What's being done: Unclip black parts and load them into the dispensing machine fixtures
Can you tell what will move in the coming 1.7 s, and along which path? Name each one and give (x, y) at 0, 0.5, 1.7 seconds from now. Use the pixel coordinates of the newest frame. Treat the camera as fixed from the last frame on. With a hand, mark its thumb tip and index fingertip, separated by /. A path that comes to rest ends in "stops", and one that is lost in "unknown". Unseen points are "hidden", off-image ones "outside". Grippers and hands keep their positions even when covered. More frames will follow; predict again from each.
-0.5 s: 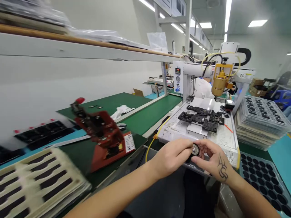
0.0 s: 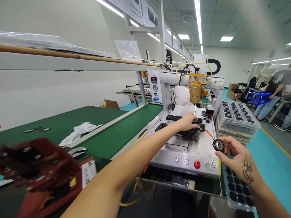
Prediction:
black oval plastic part with shiny centre: (219, 145) (221, 131) (196, 125)
right hand: (218, 152)/(218, 141) (220, 134)/(220, 130) (197, 127)/(197, 127)

